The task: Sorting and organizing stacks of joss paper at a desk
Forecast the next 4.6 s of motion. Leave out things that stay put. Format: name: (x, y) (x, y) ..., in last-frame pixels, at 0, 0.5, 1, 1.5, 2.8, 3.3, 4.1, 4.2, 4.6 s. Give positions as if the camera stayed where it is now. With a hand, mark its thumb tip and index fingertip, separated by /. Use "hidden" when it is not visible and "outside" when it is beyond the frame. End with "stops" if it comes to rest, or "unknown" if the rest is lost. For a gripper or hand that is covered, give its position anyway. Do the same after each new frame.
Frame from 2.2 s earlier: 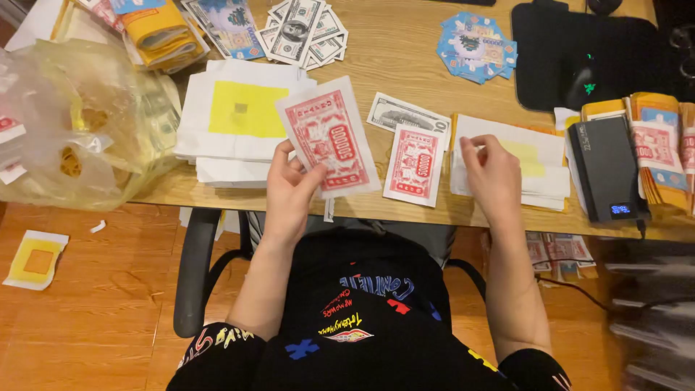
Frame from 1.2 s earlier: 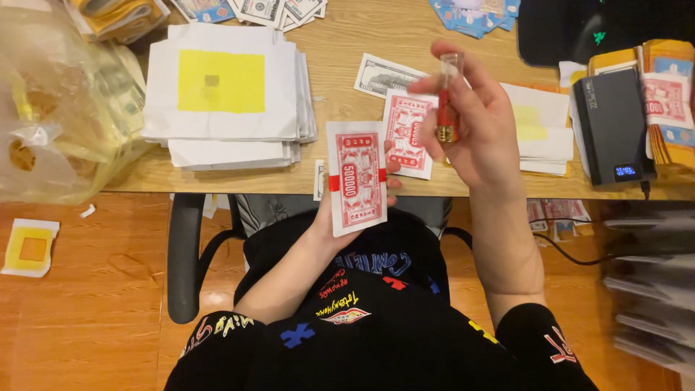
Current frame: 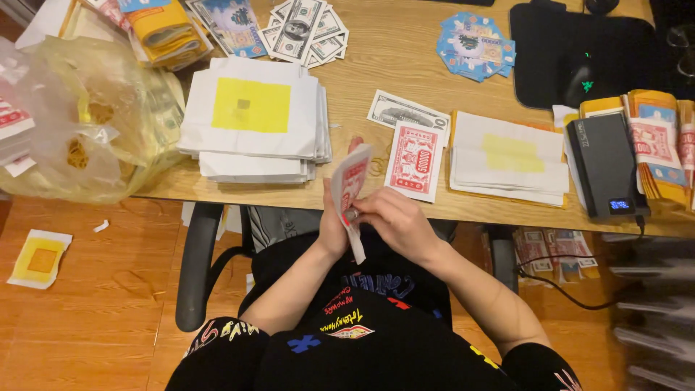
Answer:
red and clear lighter: (352, 214) (354, 208) (356, 203) (346, 201) (352, 202) (340, 231) (344, 198) stops
thick stack of red joss notes: (350, 193) (362, 203) (355, 194) (351, 190) (357, 185) (355, 194) (344, 183) (362, 198) (363, 197)
left hand: (324, 175)/(353, 142) (363, 191)/(380, 194) (329, 176)/(361, 148) (323, 171)/(380, 169) (324, 176)/(375, 171) (324, 160)/(379, 169) (310, 180)/(355, 159) (330, 193)/(336, 138) (347, 174)/(373, 169)
right hand: (356, 216)/(354, 208) (369, 228)/(360, 222) (355, 216)/(360, 203) (352, 215)/(354, 202) (351, 217)/(357, 204) (352, 226)/(345, 222) (344, 210)/(350, 196) (356, 207)/(356, 189) (356, 231)/(354, 227)

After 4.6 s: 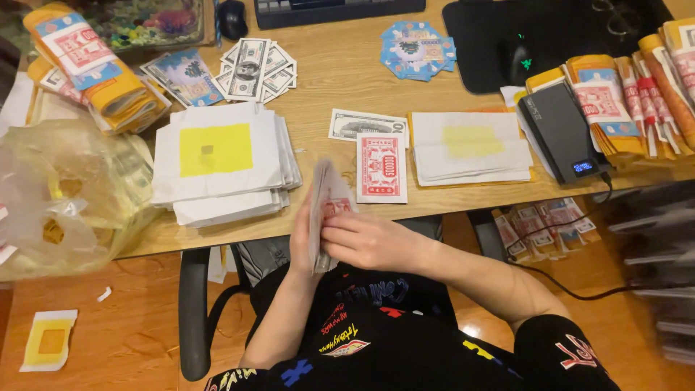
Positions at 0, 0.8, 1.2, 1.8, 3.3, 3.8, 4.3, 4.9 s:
red and clear lighter: (316, 221) (321, 224) (361, 196) (411, 162) hidden hidden hidden hidden
thick stack of red joss notes: (329, 214) (318, 211) (341, 182) (313, 171) (328, 177) (328, 179) (325, 177) (339, 175)
left hand: (310, 196)/(336, 186) (301, 206)/(304, 166) (305, 203)/(329, 192) (301, 179)/(302, 176) (308, 193)/(311, 183) (311, 195)/(314, 183) (316, 188)/(317, 187) (363, 184)/(329, 150)
right hand: (327, 248)/(325, 245) (326, 247)/(323, 224) (330, 216)/(330, 196) (407, 170)/(405, 153) (382, 163)/(378, 139) (385, 144)/(374, 125) (385, 158)/(380, 156) (399, 175)/(405, 135)

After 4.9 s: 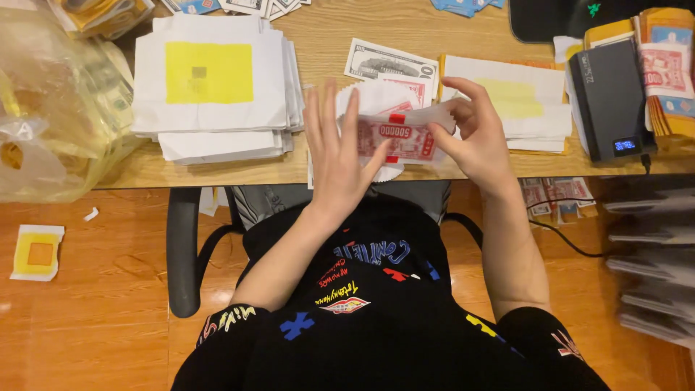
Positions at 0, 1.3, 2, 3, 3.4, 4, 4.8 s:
red joss notes with red band: (400, 137) (371, 98) outside (360, 4) stops
left hand: (386, 134)/(354, 87) (361, 98)/(368, 80) (374, 150)/(367, 152) (375, 151)/(369, 146) (374, 151)/(370, 147) (375, 151)/(379, 128) (369, 152)/(378, 121)
right hand: (429, 128)/(447, 80) (406, 102)/(407, 94) outside (424, 84)/(404, 77) (427, 87)/(405, 86) (427, 82)/(404, 70) (400, 98)/(396, 110)

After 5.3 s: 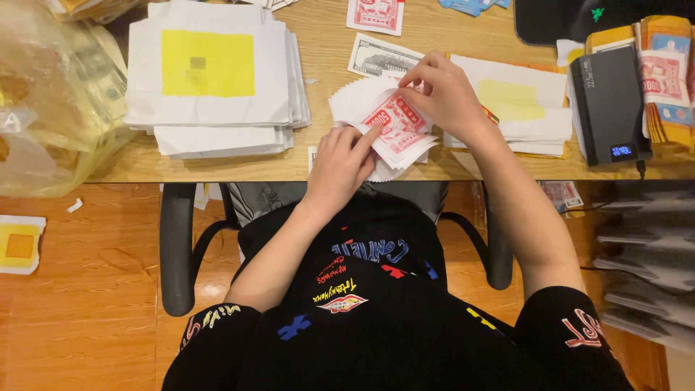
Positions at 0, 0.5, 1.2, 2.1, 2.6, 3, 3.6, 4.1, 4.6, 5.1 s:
thin bunch of red joss notes: hidden (397, 98) (418, 111) (355, 72) outside outside outside stops
left hand: (373, 154)/(379, 127) (370, 151)/(368, 107) (385, 109)/(387, 76) (359, 88)/(354, 75) (334, 116)/(336, 104) (334, 119)/(333, 103) (365, 135)/(369, 132) (381, 145)/(382, 142) (381, 155)/(381, 144) (381, 151)/(378, 142)
right hand: (399, 91)/(402, 89) (412, 96)/(406, 66) (419, 97)/(413, 58) (390, 107)/(398, 87) outside outside outside (430, 86)/(420, 79) (442, 83)/(421, 79) (411, 86)/(386, 78)

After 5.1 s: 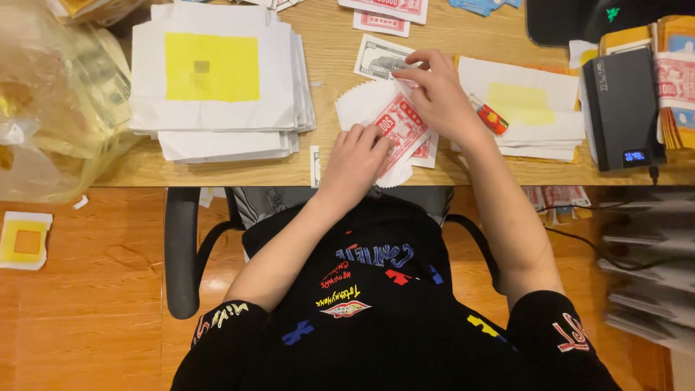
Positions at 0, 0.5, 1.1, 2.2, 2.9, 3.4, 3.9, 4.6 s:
thin bunch of red joss notes: hidden hidden hidden (412, 115) (413, 119) (415, 98) (389, 50) outside
left hand: (389, 154)/(386, 145) (387, 153)/(387, 146) (386, 154)/(386, 146) (392, 112)/(388, 105) (374, 96)/(379, 93) (390, 124)/(383, 85) (346, 93)/(335, 69) (355, 113)/(354, 91)
right hand: (421, 87)/(395, 79) (416, 82)/(387, 81) (390, 84)/(380, 85) (410, 117)/(418, 91) (407, 112)/(410, 100) (415, 115)/(426, 96) (426, 57)/(429, 50) outside

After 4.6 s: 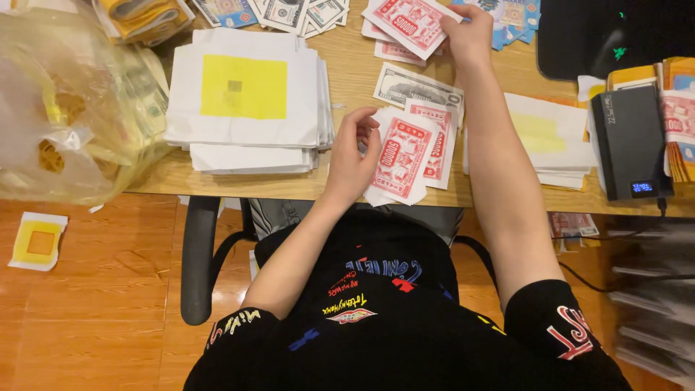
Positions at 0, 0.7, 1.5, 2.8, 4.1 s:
thin bunch of red joss notes: (413, 21) outside (432, 17) stops
left hand: (374, 133)/(375, 112) (379, 134)/(381, 117) (398, 160)/(399, 155) (379, 146)/(378, 142) (408, 159)/(405, 159)
right hand: (442, 16)/(446, 7) (398, 38)/(398, 27) (367, 155)/(360, 143) (348, 175)/(348, 148) (434, 115)/(433, 109)

